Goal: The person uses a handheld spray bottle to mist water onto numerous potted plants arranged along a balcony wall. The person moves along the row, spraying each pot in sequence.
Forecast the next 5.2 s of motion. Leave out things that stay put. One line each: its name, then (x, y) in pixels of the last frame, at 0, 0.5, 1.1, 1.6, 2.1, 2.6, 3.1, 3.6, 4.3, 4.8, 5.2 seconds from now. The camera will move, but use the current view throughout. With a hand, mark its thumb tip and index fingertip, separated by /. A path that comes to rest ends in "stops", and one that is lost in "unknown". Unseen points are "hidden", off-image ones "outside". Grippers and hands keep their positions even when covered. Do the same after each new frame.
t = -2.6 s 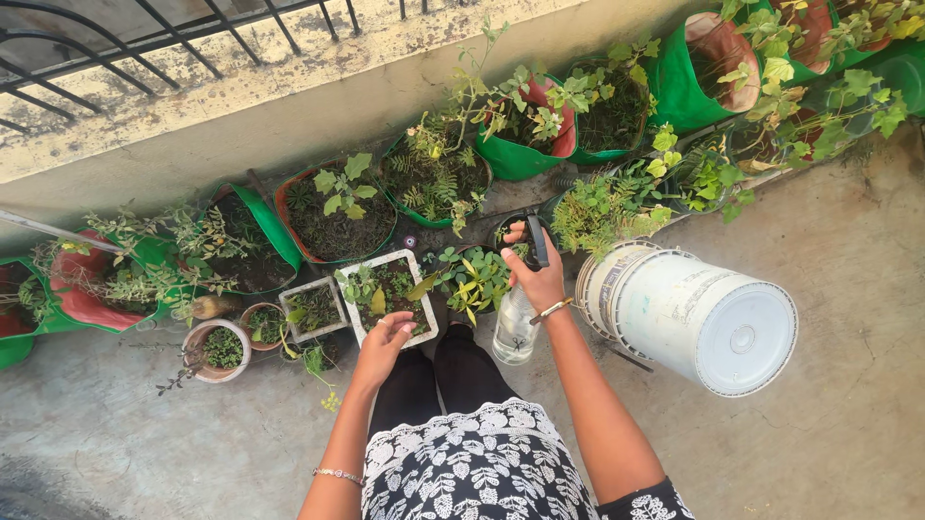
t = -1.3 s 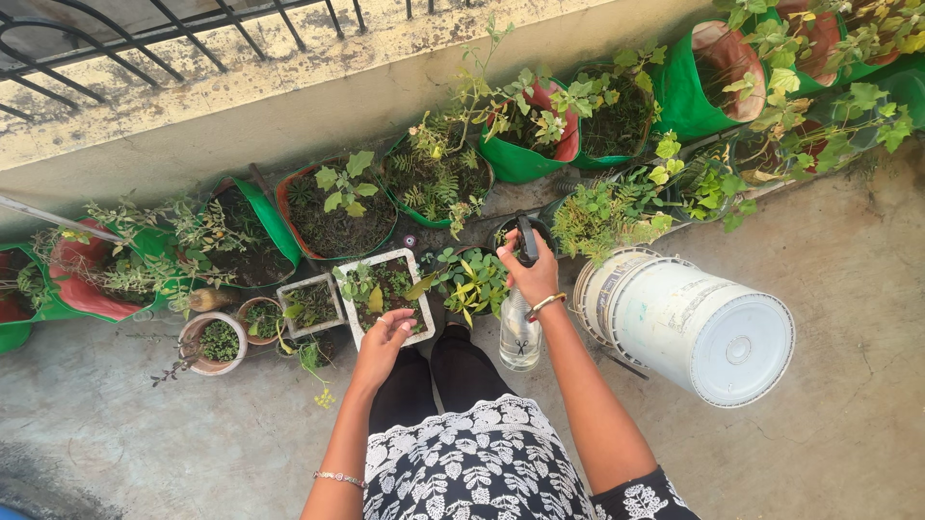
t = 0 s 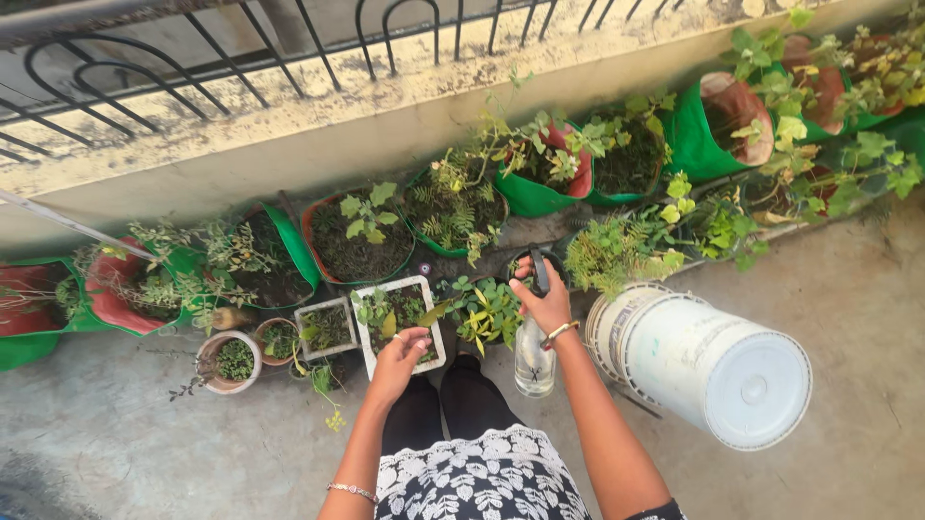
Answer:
clear spray bottle with black nozzle: (535, 344) (525, 365) (521, 378) (524, 385) (526, 400) (521, 422) (511, 448) (510, 447) (505, 460) (503, 449) (505, 444)
left hand: (422, 344)/(426, 332) (421, 344)/(426, 332) (420, 346)/(425, 334) (417, 346)/(422, 335) (418, 351)/(423, 339) (414, 360)/(419, 349) (409, 379)/(414, 367) (415, 390)/(421, 379) (413, 395)/(420, 384) (418, 390)/(426, 379) (418, 388)/(425, 376)
right hand: (515, 283)/(524, 269) (494, 310)/(501, 305) (489, 320)/(498, 319) (496, 328)/(499, 318) (493, 342)/(501, 339) (492, 363)/(495, 348) (481, 375)/(492, 376) (493, 385)/(505, 371) (490, 396)/(501, 382) (489, 385)/(499, 383) (497, 375)/(510, 374)

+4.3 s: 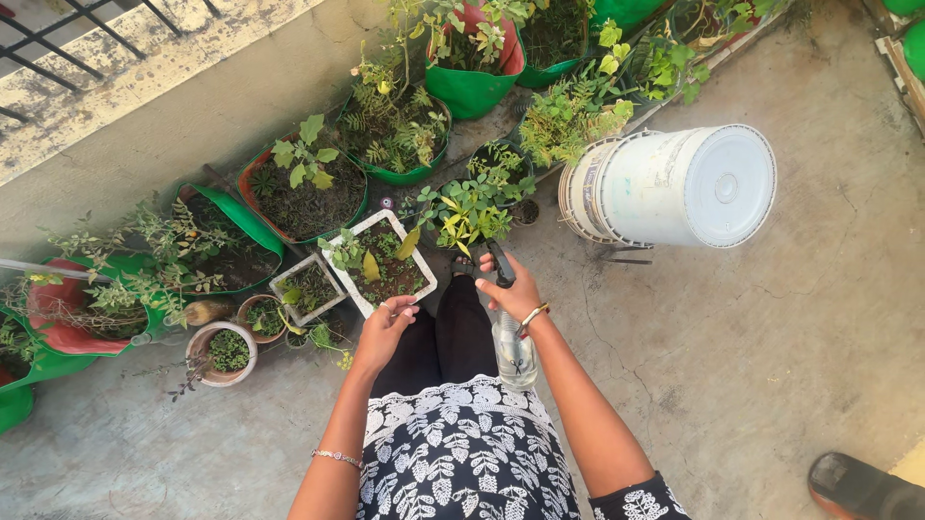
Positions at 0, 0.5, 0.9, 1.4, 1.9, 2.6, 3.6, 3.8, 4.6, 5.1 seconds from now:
clear spray bottle with black nozzle: (513, 337) (509, 328) (509, 322) (495, 287) (491, 289) (489, 295) (475, 344) (477, 377) (460, 458) (423, 491)
left hand: (409, 311)/(413, 300) (413, 304)/(417, 293) (411, 302)/(415, 291) (415, 292)/(419, 283) (412, 282)/(417, 272) (409, 279)/(412, 269) (480, 344)/(469, 309) (485, 352)/(436, 306) (472, 389)/(461, 391) (425, 414)/(418, 417)
right hand: (483, 284)/(489, 269) (479, 276)/(488, 271) (484, 263)/(495, 259) (465, 230)/(474, 219) (458, 230)/(470, 225) (465, 225)/(479, 221) (469, 380)/(478, 318) (460, 408)/(478, 358) (444, 491)/(457, 439) outside/(423, 473)

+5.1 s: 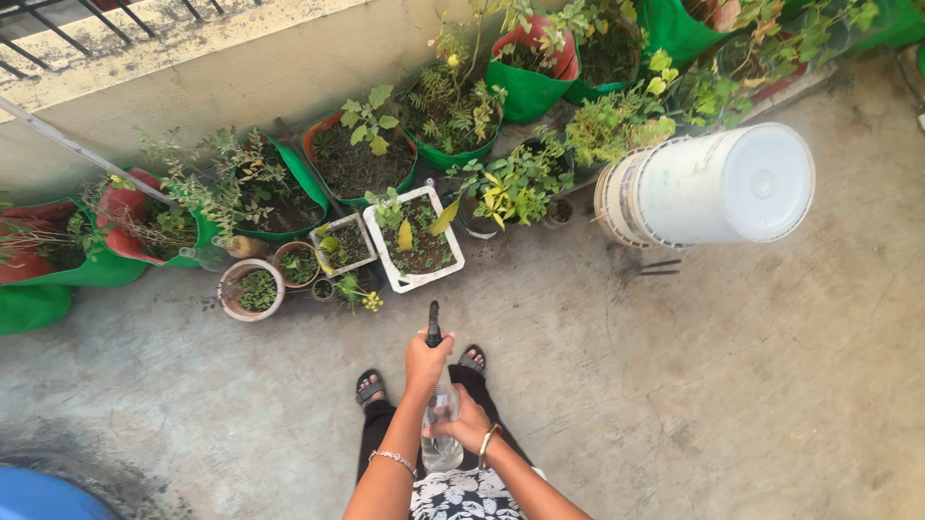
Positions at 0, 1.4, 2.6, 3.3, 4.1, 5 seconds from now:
clear spray bottle with black nozzle: (441, 404) (396, 424) (387, 408) (381, 409) (368, 409) (388, 422)
left hand: (453, 334)/(445, 339) (401, 354)/(394, 357) (378, 336)/(373, 335) (380, 339)/(375, 336) (372, 334)/(365, 337) (417, 358)/(403, 356)
right hand: (428, 433)/(442, 393) (383, 456)/(404, 403) (382, 441)/(404, 380) (373, 445)/(394, 386) (357, 443)/(379, 387) (371, 451)/(394, 413)

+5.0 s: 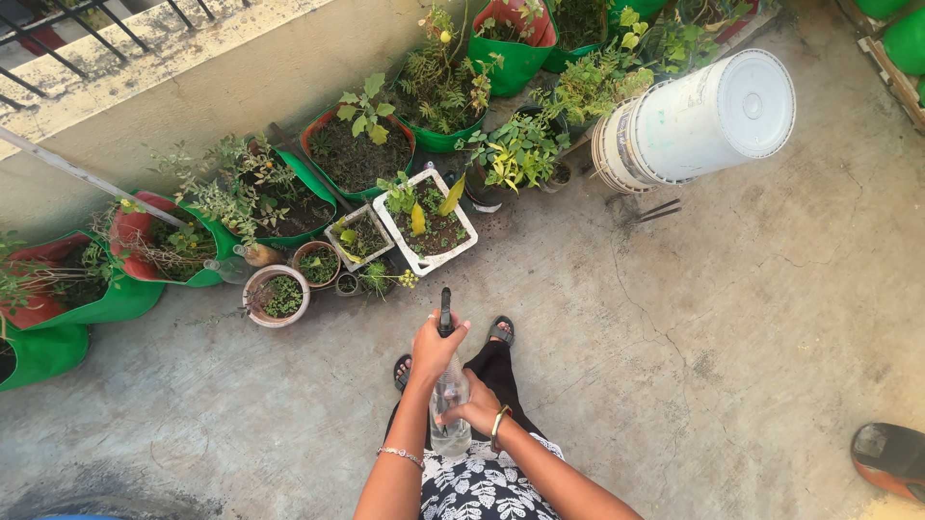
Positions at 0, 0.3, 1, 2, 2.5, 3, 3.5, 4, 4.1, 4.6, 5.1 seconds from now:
clear spray bottle with black nozzle: (449, 390) (452, 389) (433, 393) (425, 282) (433, 266) (438, 253) (424, 239) (401, 220) (401, 224) (406, 245) (404, 276)
left hand: (467, 325)/(452, 327) (471, 324)/(456, 324) (437, 329)/(422, 331) (408, 220)/(400, 231) (422, 201)/(412, 209) (419, 191)/(414, 201) (414, 177)/(407, 190) (404, 149)/(393, 155) (401, 158)/(392, 171) (390, 182)/(384, 196) (389, 212)/(382, 223)
right hand: (440, 419)/(451, 383) (444, 420)/(454, 383) (425, 428)/(433, 378) (426, 311)/(421, 272) (435, 292)/(427, 263) (441, 278)/(432, 250) (421, 265)/(417, 236) (395, 248)/(397, 223) (395, 247)/(397, 223) (402, 271)/(403, 239) (408, 303)/(412, 266)

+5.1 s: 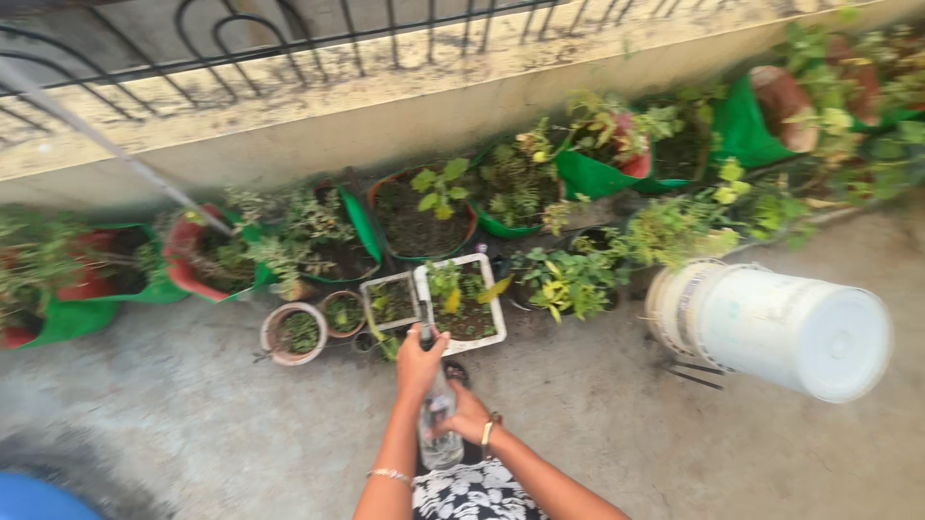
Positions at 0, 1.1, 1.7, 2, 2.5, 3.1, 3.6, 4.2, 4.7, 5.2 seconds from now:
clear spray bottle with black nozzle: (438, 402) (461, 387) (485, 401) (482, 400) (482, 400) (483, 403) (532, 419) (537, 455) (522, 495) outside
left hand: (445, 334)/(434, 336) (475, 406)/(462, 362) (503, 415)/(480, 357) (500, 412)/(477, 357) (500, 414)/(475, 358) (500, 414)/(475, 367) (459, 387)/(427, 347) (358, 415)/(332, 398) (335, 466)/(313, 444) (307, 513)/(293, 486)
right hand: (433, 434)/(448, 382) (469, 354)/(489, 310) (474, 332)/(481, 332) (471, 335)/(479, 327) (471, 334)/(479, 329) (471, 338)/(480, 325) (498, 363)/(504, 356) (492, 414)/(495, 403) (473, 453)/(480, 446) (469, 482)/(478, 474)

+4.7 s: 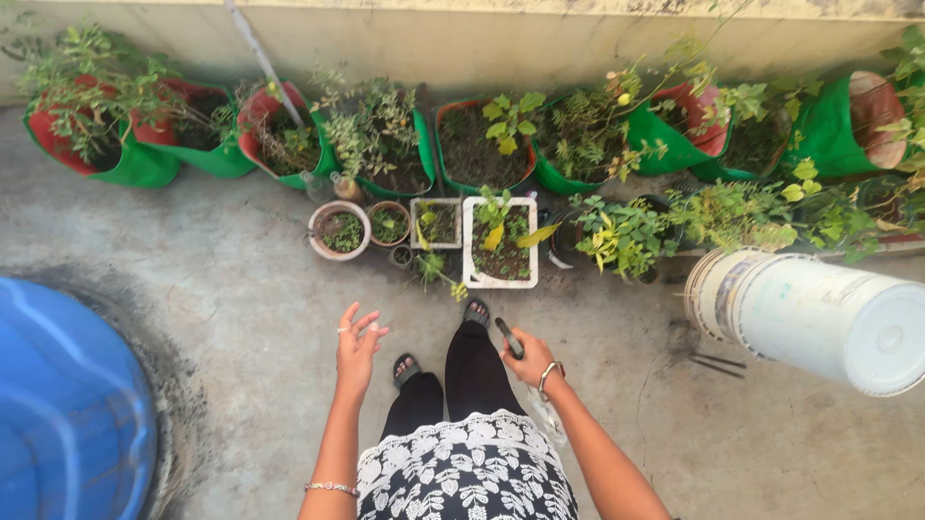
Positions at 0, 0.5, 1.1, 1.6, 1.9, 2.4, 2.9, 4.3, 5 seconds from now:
clear spray bottle with black nozzle: (538, 402) (529, 435) (508, 438) (482, 429) (477, 425) (455, 414) (450, 418) (470, 401) (462, 344)
left hand: (373, 327)/(355, 306) (340, 359)/(330, 336) (339, 356)/(329, 332) (327, 361)/(327, 336) (325, 363)/(326, 339) (318, 371)/(317, 346) (314, 370)/(314, 345) (323, 359)/(323, 335) (354, 344)/(354, 324)
right hand: (500, 355)/(507, 350) (489, 380)/(499, 375) (467, 385)/(475, 375) (444, 375)/(453, 371) (444, 372)/(452, 368) (408, 376)/(416, 365) (400, 373)/(411, 368) (433, 344)/(444, 342) (417, 293)/(426, 289)

